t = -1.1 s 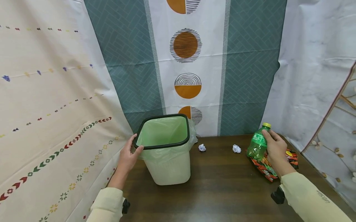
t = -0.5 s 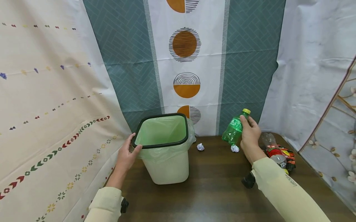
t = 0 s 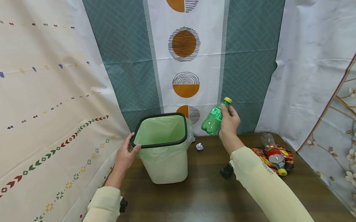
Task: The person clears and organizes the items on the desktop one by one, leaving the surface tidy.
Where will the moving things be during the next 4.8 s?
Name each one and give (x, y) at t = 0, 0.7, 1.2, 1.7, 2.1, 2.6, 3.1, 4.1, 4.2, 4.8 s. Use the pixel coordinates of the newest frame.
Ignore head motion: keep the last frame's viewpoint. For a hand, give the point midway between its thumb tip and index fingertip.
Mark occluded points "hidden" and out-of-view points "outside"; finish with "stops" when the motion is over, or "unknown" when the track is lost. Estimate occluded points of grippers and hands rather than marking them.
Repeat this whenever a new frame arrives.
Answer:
green plastic bottle with yellow cap: (215, 118) (184, 112) (167, 142) stops
right hand: (224, 104) (192, 96) (180, 98) (193, 100) (204, 102) (218, 103) (229, 107) (263, 115) (266, 116) (283, 135)

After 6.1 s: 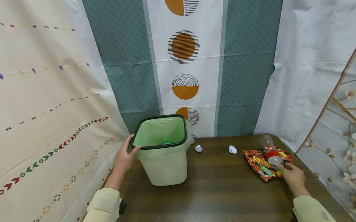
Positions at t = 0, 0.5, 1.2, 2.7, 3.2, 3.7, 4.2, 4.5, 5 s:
clear plastic bottle with red label: (272, 154) (272, 154) (272, 153) (262, 139) (241, 128) (224, 119) (210, 108) (196, 105) (177, 109)
right hand: (282, 165) (280, 168) (281, 170) (271, 152) (252, 141) (236, 131) (222, 121) (211, 118) (195, 117)

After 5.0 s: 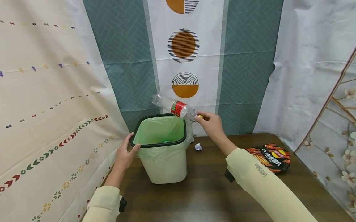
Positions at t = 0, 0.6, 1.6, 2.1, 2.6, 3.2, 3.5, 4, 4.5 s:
clear plastic bottle with red label: (177, 108) (171, 139) stops
right hand: (194, 116) (188, 116) (224, 122) (252, 128) (271, 139) (288, 154) (290, 163) (287, 168) (284, 170)

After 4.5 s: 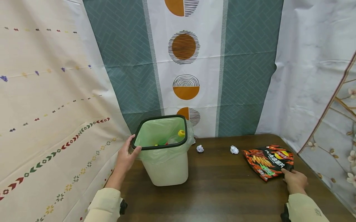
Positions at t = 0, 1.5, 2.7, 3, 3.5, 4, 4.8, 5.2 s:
orange and black chip bag: (269, 162) (251, 138) (217, 104) (205, 99) (182, 104) (170, 112) (162, 133) (162, 133)
right hand: (288, 171) (268, 143) (232, 109) (220, 103) (194, 106) (181, 114) (181, 117) (192, 115)

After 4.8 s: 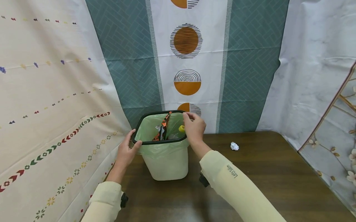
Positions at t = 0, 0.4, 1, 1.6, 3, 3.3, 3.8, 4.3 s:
right hand: (182, 113) (194, 111) (213, 112) (232, 115) (239, 135) (238, 139) (238, 143) (235, 145)

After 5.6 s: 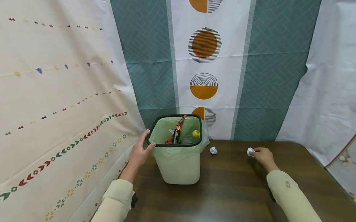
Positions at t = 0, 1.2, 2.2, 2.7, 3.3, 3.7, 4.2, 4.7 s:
crumpled white paper ball: (251, 152) (230, 120) (186, 108) (173, 111) hidden hidden hidden hidden
right hand: (251, 152) (230, 120) (186, 107) (172, 111) (176, 108) (187, 106) (202, 104) (212, 108)

